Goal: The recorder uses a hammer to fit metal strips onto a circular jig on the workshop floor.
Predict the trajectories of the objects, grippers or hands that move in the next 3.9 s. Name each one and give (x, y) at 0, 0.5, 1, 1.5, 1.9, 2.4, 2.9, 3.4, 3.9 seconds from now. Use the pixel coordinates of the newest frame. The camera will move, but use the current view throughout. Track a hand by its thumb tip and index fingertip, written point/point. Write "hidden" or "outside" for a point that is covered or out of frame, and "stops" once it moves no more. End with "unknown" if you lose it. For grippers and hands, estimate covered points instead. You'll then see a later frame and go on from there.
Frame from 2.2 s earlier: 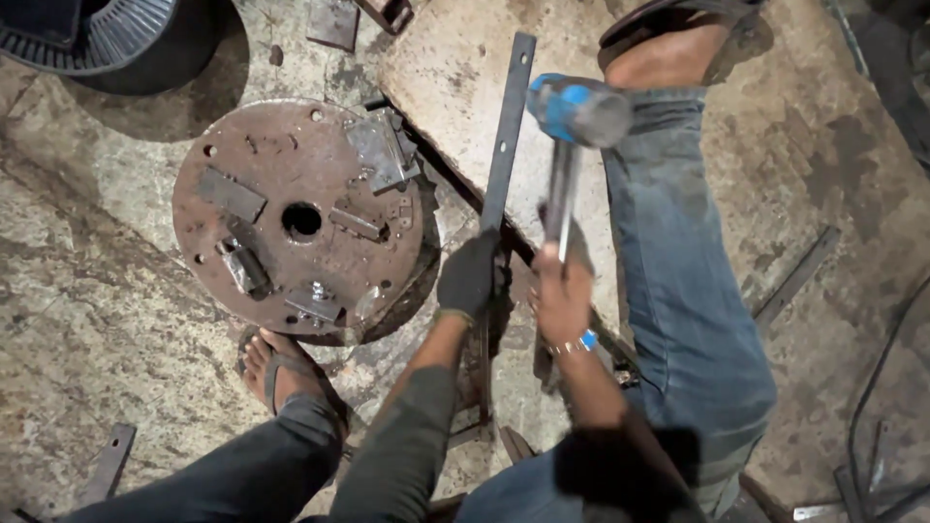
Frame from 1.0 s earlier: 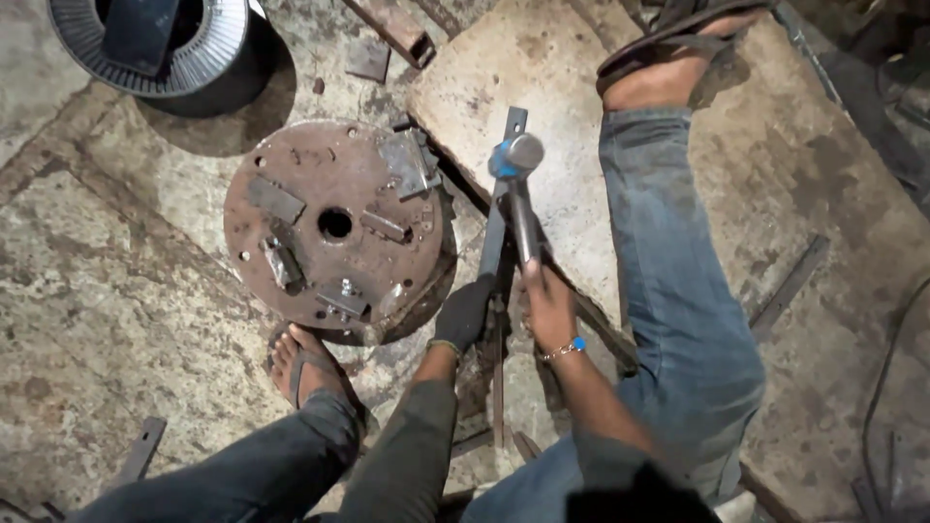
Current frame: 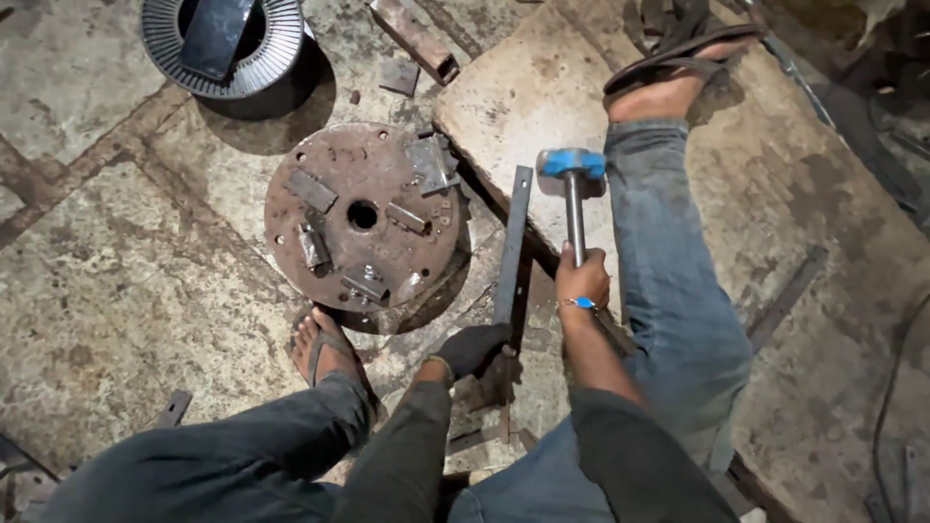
flat metal strip with holes: (513, 250) (519, 215) (516, 210) (523, 200) (524, 205) (521, 213) (520, 220) (459, 231) (73, 451)
left hand: (507, 329)/(510, 346) (502, 273)/(522, 303) (506, 244)/(521, 282) (516, 243)/(528, 279) (524, 255)/(536, 271) (527, 271)/(528, 291) (519, 300)/(520, 315) (500, 309)/(499, 324) (411, 341)/(406, 334)
right hand: (565, 241)/(578, 255) (543, 240)/(551, 237) (520, 234)/(518, 219) (529, 225)/(519, 221) (522, 239)/(515, 236) (522, 241)/(509, 234) (517, 251)/(513, 246) (494, 259)/(495, 246) (194, 376)/(151, 372)

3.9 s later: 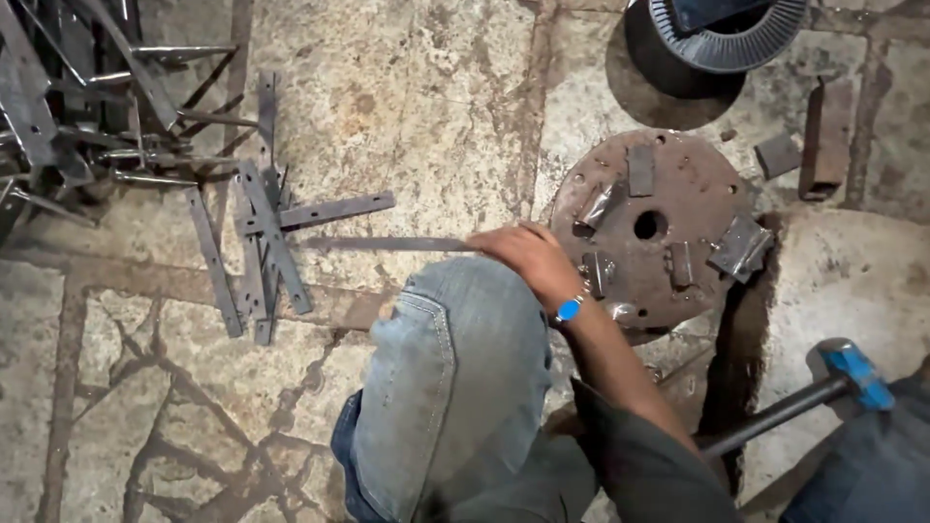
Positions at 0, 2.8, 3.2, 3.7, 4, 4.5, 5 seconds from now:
flat metal strip with holes: hidden (818, 389) (837, 433) (856, 421) (877, 445) (892, 451) (870, 438)
long rusty metal bar: hidden (697, 446) (874, 467) (886, 485) (897, 487) (888, 486) (861, 466)
left hand: (583, 367)/(579, 356) (745, 371)/(763, 355) (806, 452)/(813, 439) (833, 478)/(846, 441) (843, 483)/(855, 445) (852, 489)/(858, 453) (838, 479)/(847, 447)
right hand: (499, 268)/(481, 240) (753, 432)/(756, 455) (776, 515)/(808, 500) (778, 502)/(818, 479) (807, 521)/(811, 476) outside/(817, 482) outside/(817, 477)

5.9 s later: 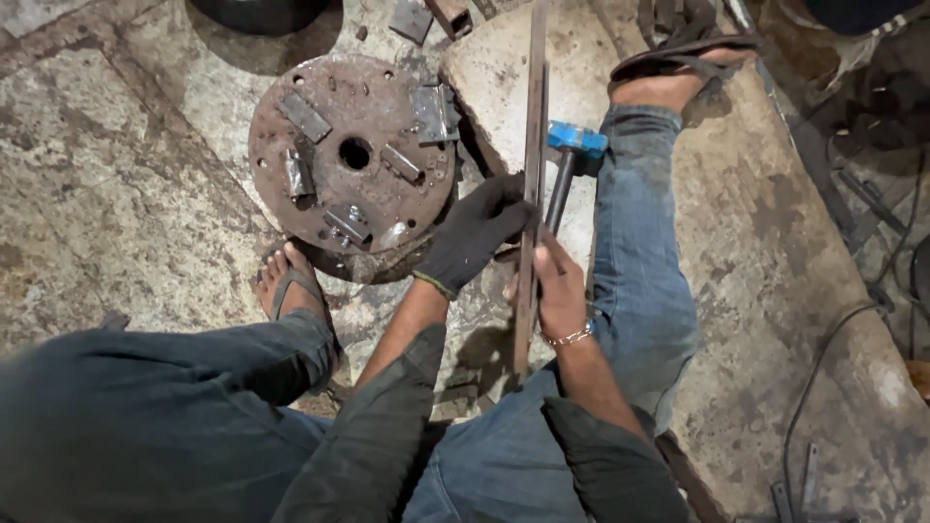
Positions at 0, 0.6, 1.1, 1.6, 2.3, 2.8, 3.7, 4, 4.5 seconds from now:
blue-headed hammer: (565, 174) (565, 174) (558, 166) (566, 173) (570, 141) (565, 133) (556, 124) (586, 102) (576, 122)
flat metal strip with holes: (542, 171) (524, 184) (514, 140) (539, 105) (540, 97) (538, 115) (529, 146) (535, 138) (536, 123)
long rusty metal bar: (530, 189) (462, 291) (456, 330) stops
left hand: (526, 207)/(527, 184) (475, 289)/(457, 278) (502, 209)/(497, 230) (518, 174)/(507, 196) (519, 160)/(516, 191) (515, 182)/(513, 207) (501, 220)/(504, 227) (501, 215)/(503, 226) (505, 192)/(505, 217)
right hand: (542, 249)/(531, 228) (522, 199)/(523, 195) (538, 201)/(561, 196) (547, 213)/(557, 223) (551, 188)/(550, 206) (553, 181)/(550, 203) (551, 169)/(548, 191) (562, 154)/(560, 168) (559, 168)/(551, 191)

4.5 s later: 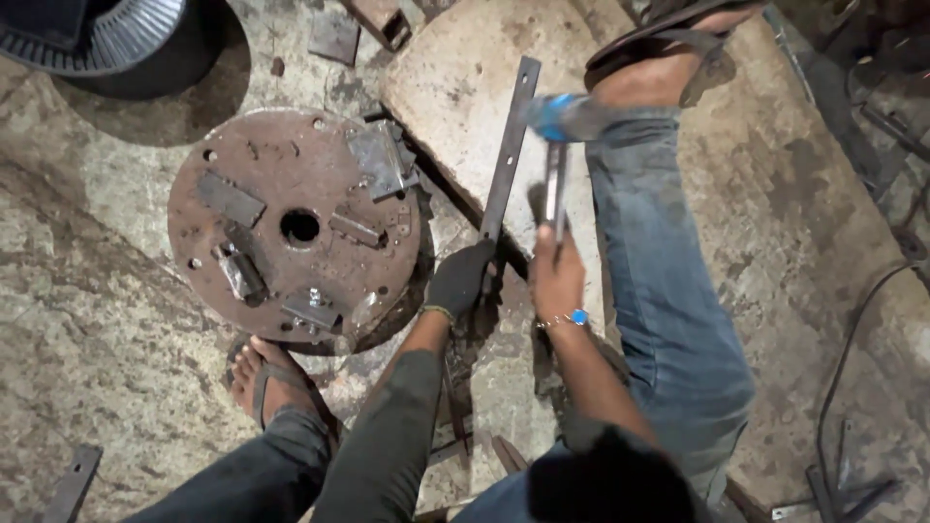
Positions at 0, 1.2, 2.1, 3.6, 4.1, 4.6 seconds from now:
blue-headed hammer: (558, 167) (529, 206) (521, 200) (527, 181) (528, 214) (545, 193)
flat metal strip with holes: (509, 158) (496, 136) (500, 190) (499, 175) (504, 137) (498, 154)
left hand: (483, 246)/(487, 270) (490, 239)/(492, 235) (493, 279)/(499, 286) (487, 258)/(489, 278) (497, 224)/(497, 244) (492, 244)/(493, 273)
right hand: (544, 230)/(537, 246) (532, 265)/(526, 292) (529, 249)/(523, 276) (536, 234)/(523, 264) (534, 271)/(519, 296) (543, 257)/(526, 281)

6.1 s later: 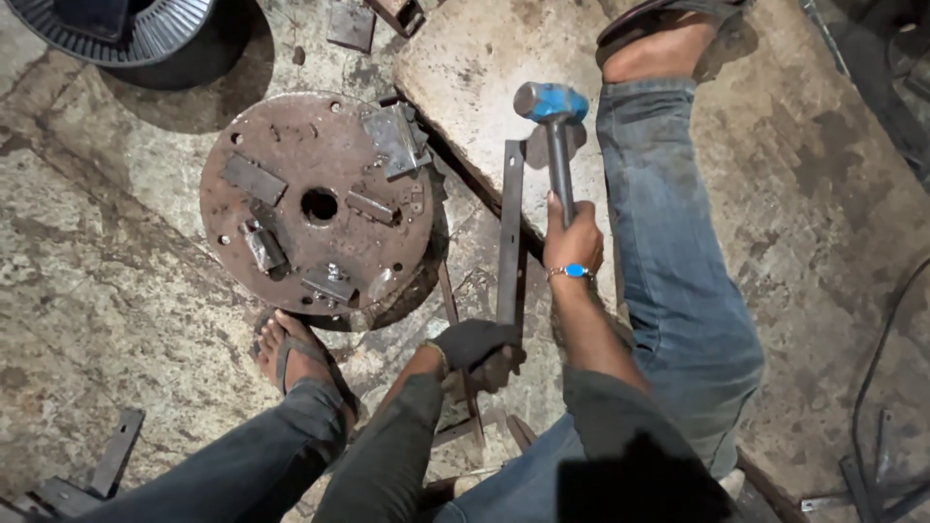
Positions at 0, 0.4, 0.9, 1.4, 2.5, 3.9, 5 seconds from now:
blue-headed hammer: (558, 155) (543, 152) stops
flat metal strip with holes: (510, 240) (507, 251) (523, 214) (517, 245) (489, 254) (493, 259) (496, 264)
long rusty metal bar: (458, 341) (458, 341) (458, 341) (437, 334) (465, 282) (466, 269) (471, 264)
left hand: (512, 335)/(515, 346) (522, 348)/(514, 371) (487, 313)/(480, 319) (460, 289)/(434, 281) (479, 206)/(464, 176) (460, 181)/(467, 182) (462, 183)/(472, 180)
right hand: (550, 192)/(568, 209) (526, 210)/(552, 201) (508, 240)/(533, 216) (511, 265)/(529, 235) (484, 267)/(494, 240) (492, 256)/(492, 236) (499, 251)/(498, 239)

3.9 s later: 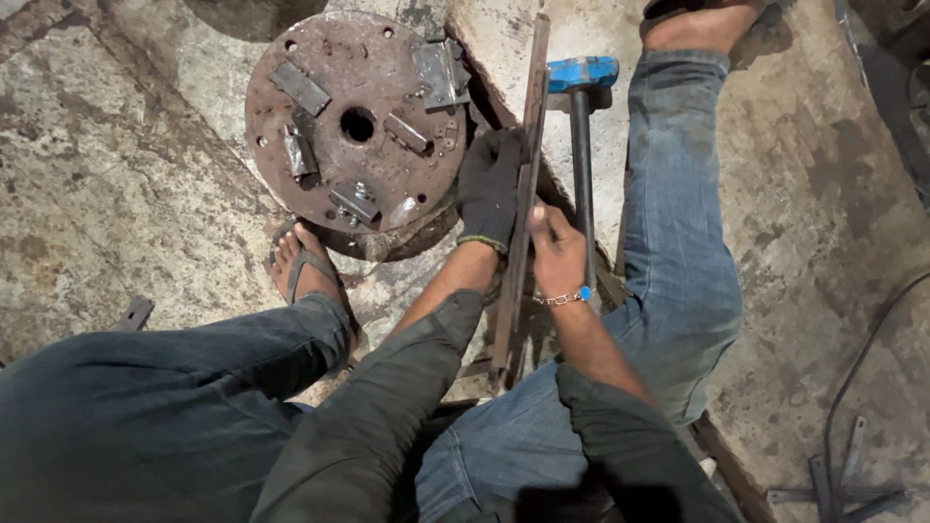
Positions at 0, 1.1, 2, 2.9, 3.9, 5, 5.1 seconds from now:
blue-headed hammer: (580, 131) (580, 131) (580, 131) (580, 131) (580, 131) (599, 133) (598, 139)
flat metal strip with holes: (530, 218) (531, 226) (528, 224) (535, 219) (539, 212) (540, 69) (545, 70)
long rusty metal bar: (522, 196) (524, 202) (521, 198) (526, 200) (474, 278) stops
left hand: (510, 137)/(516, 141) (510, 141)/(519, 142) (505, 141)/(517, 141) (513, 137)/(524, 141) (491, 245)/(472, 253) (510, 135)/(504, 137) (517, 126)/(511, 139)
right hand: (532, 212)/(531, 198) (537, 210)/(535, 204) (534, 208)/(534, 194) (540, 209)/(541, 195) (531, 206)/(552, 198) (579, 181)/(592, 192) (579, 187)/(584, 202)

